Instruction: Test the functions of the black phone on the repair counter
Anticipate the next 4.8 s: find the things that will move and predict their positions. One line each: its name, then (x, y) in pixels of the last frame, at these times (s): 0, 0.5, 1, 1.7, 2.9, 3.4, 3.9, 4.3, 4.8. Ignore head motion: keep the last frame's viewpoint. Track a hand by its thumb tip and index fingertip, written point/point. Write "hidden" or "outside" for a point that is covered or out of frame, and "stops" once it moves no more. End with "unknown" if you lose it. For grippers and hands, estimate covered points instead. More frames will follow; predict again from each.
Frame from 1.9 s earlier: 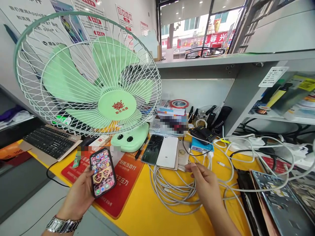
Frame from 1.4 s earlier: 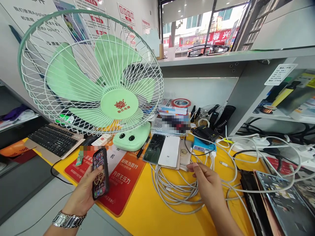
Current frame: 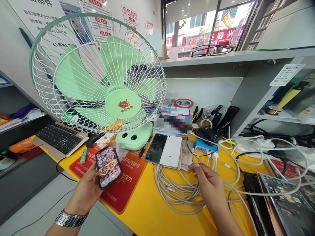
black smartphone with lit screen: (109, 167) (108, 167) (107, 168) (110, 167) (108, 166) (137, 163) (168, 160) (194, 157) (192, 160)
left hand: (105, 171)/(104, 157) (109, 171)/(105, 157) (111, 168)/(108, 158) (107, 169)/(109, 156) (103, 175)/(104, 162) unknown
right hand: (195, 164)/(189, 168) (195, 164)/(189, 168) (194, 164)/(189, 168) (194, 164)/(189, 168) (194, 164)/(188, 168) (197, 163)/(190, 169) (201, 162)/(193, 168) (202, 163)/(196, 155) (198, 164)/(194, 155)

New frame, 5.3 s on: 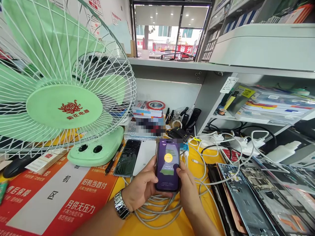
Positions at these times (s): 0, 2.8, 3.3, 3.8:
black smartphone with lit screen: (168, 165) (174, 172) (175, 172) (180, 181)
left hand: (159, 181)/(166, 155) (167, 194)/(173, 161) (170, 196)/(173, 163) (176, 216)/(181, 169)

